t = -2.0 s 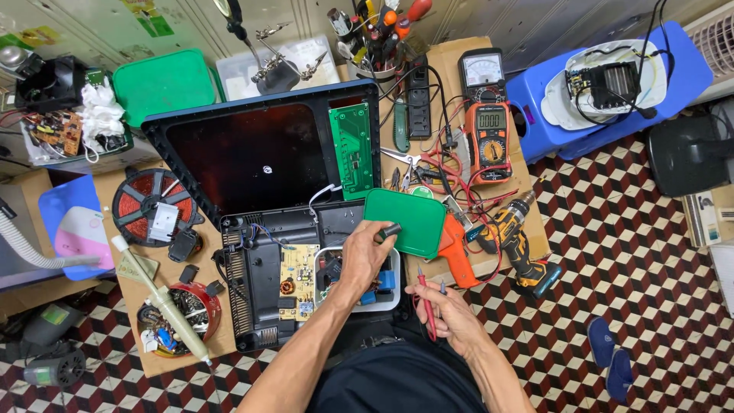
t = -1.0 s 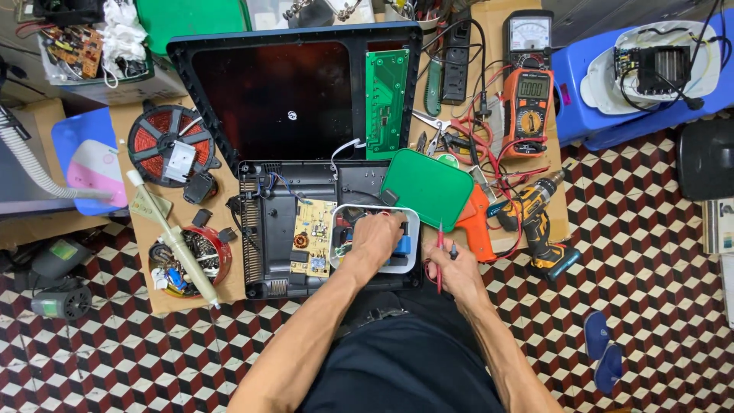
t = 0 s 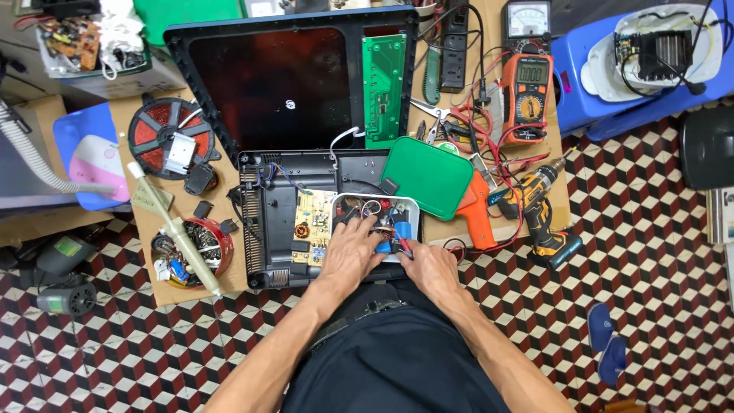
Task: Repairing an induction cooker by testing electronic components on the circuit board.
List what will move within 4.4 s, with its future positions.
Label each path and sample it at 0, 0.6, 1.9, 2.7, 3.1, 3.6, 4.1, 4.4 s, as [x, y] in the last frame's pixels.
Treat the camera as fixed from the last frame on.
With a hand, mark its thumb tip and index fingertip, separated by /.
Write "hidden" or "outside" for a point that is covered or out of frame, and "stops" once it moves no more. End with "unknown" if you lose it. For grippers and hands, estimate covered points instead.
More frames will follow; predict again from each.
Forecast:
red multimeter probe: [405, 247] [436, 247] [416, 258] [400, 243] [396, 247] stops
black multimeter probe: [456, 244] [448, 245] [430, 256] [416, 259] [411, 264] [409, 261] stops
black box capacitor: hidden [411, 236] [390, 218] [379, 210] [378, 216] [376, 208] [380, 210] [383, 215]
left hand: [380, 255]/[379, 237] [382, 250]/[378, 218] [396, 236]/[388, 199] [381, 221]/[388, 206] [381, 229]/[382, 211] [376, 219]/[382, 208] stops
right hand: [398, 255]/[407, 245] [414, 242]/[422, 258] [407, 249]/[398, 247] [393, 254]/[391, 251] [391, 259]/[387, 252] [391, 255]/[389, 255] [390, 254]/[386, 250] [387, 254]/[387, 260]

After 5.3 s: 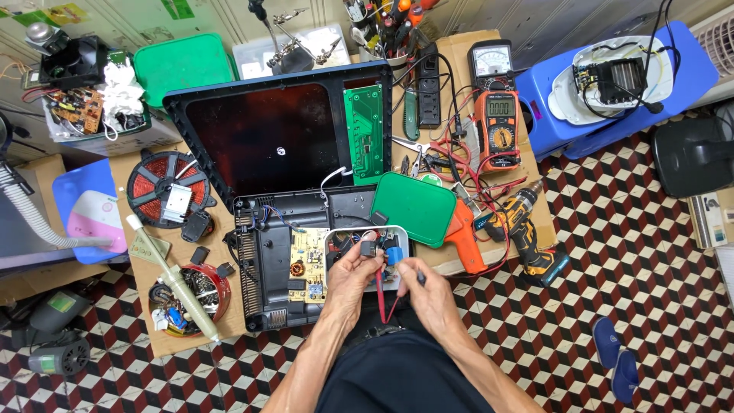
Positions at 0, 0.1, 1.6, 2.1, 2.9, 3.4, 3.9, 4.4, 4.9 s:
red multimeter probe: [381, 294] [382, 293] [385, 268] [385, 269] [380, 290] stops
black multimeter probe: [419, 275] [410, 275] [399, 282] [399, 282] [394, 285] [397, 288] [401, 289] [407, 286] [407, 281]
left hand: [380, 260]/[375, 235] [380, 259]/[377, 237] [360, 246]/[367, 241] [370, 251]/[375, 242] [364, 252]/[373, 248] [365, 255]/[373, 250] [365, 254]/[374, 249] [368, 255]/[374, 246] [371, 253]/[374, 239]
right hand: [397, 272]/[392, 273] [391, 273]/[392, 267] [382, 279]/[381, 275] [383, 281]/[381, 278] [377, 285]/[371, 286] [378, 285]/[371, 287] [382, 288]/[372, 286] [388, 285]/[380, 283] [399, 257]/[384, 249]

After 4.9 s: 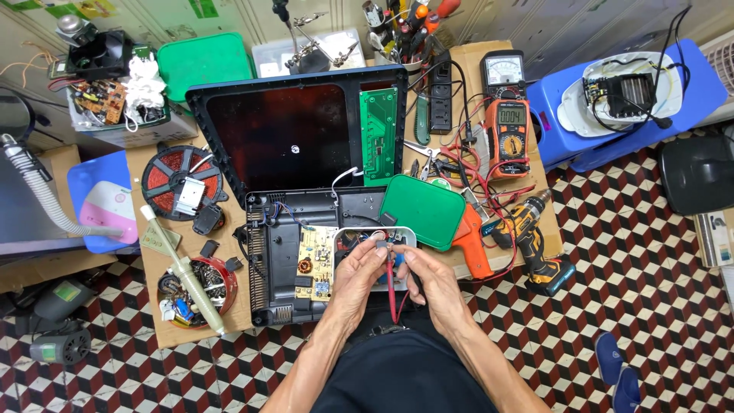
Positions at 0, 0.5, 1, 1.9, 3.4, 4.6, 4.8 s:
black box capacitor: [382, 245] [384, 244] [392, 236] [402, 236] stops
left hand: [381, 252]/[384, 238] [386, 253]/[386, 236] [393, 247]/[392, 228] [400, 245]/[394, 225] stops
right hand: [410, 256]/[394, 248] [399, 257]/[392, 251] [407, 245]/[400, 243] [416, 246]/[409, 247] stops

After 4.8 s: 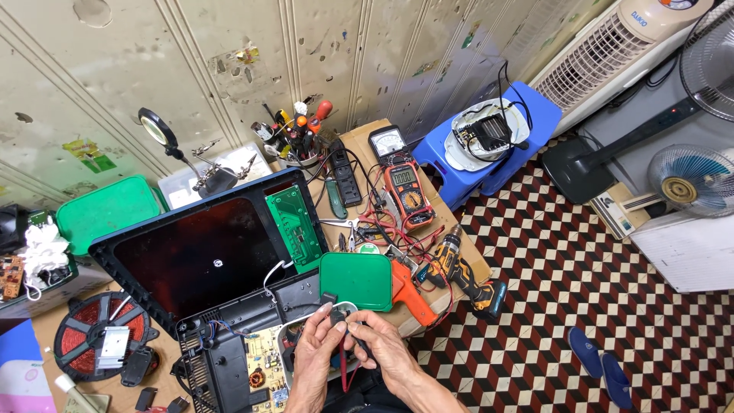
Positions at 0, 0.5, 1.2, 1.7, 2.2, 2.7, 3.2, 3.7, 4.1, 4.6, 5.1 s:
red multimeter probe: [343, 365] [343, 363] [360, 345] [370, 339] [354, 338] [349, 314] [374, 279] [336, 289] [323, 307] [366, 311] [363, 285]
black multimeter probe: [361, 345] [363, 344] [381, 327] [389, 315] [364, 320] [362, 310] [384, 290] hidden hidden hidden [377, 288]
black box capacitor: [336, 317] [338, 316] [354, 299] [354, 296] [314, 307] outside [158, 393] [168, 390] stops
white plastic tub of components: [319, 342] [319, 342] [319, 342] [319, 342] [319, 342] [319, 342] [319, 342] [319, 342] [321, 354] [321, 355] [315, 359]
left hand: [341, 326]/[332, 307] [341, 325]/[333, 307] [359, 307]/[349, 288] [361, 299]/[345, 286] [324, 312]/[309, 306] [185, 410]/[160, 411] [169, 396]/[145, 388] [279, 389]/[264, 381] [291, 397]/[280, 387] [294, 394]/[284, 389] [289, 401]/[279, 396]
right hand: [353, 323]/[347, 325] [353, 322]/[347, 324] [371, 305]/[365, 304] [372, 294]/[367, 298] [349, 340]/[350, 336] [342, 321]/[347, 330] [363, 293]/[362, 298] [333, 299]/[328, 290] [334, 310]/[312, 304] [365, 319]/[360, 299] [357, 302]/[354, 304]

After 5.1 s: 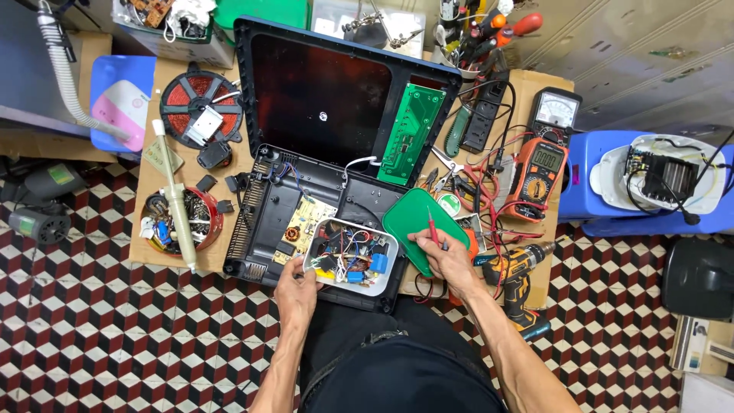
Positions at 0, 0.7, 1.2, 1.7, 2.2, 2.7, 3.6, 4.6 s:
red multimeter probe: [434, 233] [429, 249] [406, 293] [387, 307] [377, 300] [385, 298] [366, 290] [360, 313]
black multimeter probe: [444, 244] [450, 265] [427, 312] [403, 329] [386, 319] [395, 319] [384, 320] hidden
black box capacitor: hidden hidden hidden hidden [345, 288] [364, 287] [353, 262] [352, 254]
white plastic tub of components: [352, 257] [348, 253] [335, 280] stops
left hand: [312, 269]/[305, 258] [307, 266]/[296, 252] [312, 269]/[314, 245] [316, 281]/[317, 259] [342, 301]/[340, 284] [358, 303]/[363, 281] [348, 261]/[353, 258] [350, 267]/[353, 257]
right hand: [418, 242]/[413, 241] [430, 258]/[421, 255] [406, 300]/[401, 310] [383, 315]/[375, 308] [356, 302]/[362, 288] [366, 300]/[371, 286] [371, 301]/[363, 293] [408, 293]/[395, 290]

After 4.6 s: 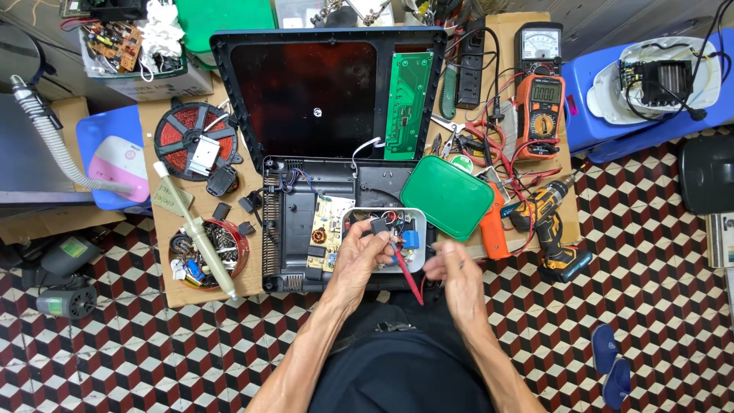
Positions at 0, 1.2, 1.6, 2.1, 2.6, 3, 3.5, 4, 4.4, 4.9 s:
red multimeter probe: [407, 275] [410, 296] [411, 296] [412, 296] [412, 295] [412, 294] hidden hidden hidden [473, 233]
black multimeter probe: hidden [426, 269] [428, 269] [428, 269] [429, 269] [429, 269] [448, 264] [470, 258] [611, 303] [517, 276]
black box capacitor: [380, 226] [397, 241] [400, 239] [401, 239] [401, 238] [400, 236] [392, 257] [385, 238] [430, 262] [503, 288]
left hand: [386, 234]/[384, 226] [401, 250]/[406, 242] [402, 250]/[407, 239] [404, 250]/[407, 239] [405, 249]/[408, 239] [401, 243]/[405, 237] [395, 262]/[399, 259] [389, 243]/[395, 244] [430, 260]/[439, 266] [508, 300]/[513, 292]
right hand: [448, 243]/[432, 247] [418, 242]/[408, 238] [419, 240]/[411, 238] [420, 241]/[412, 238] [421, 241]/[413, 237] [420, 242]/[414, 239] [400, 273]/[388, 285] [475, 229]/[450, 229] [639, 261]/[585, 266] [504, 245]/[473, 249]

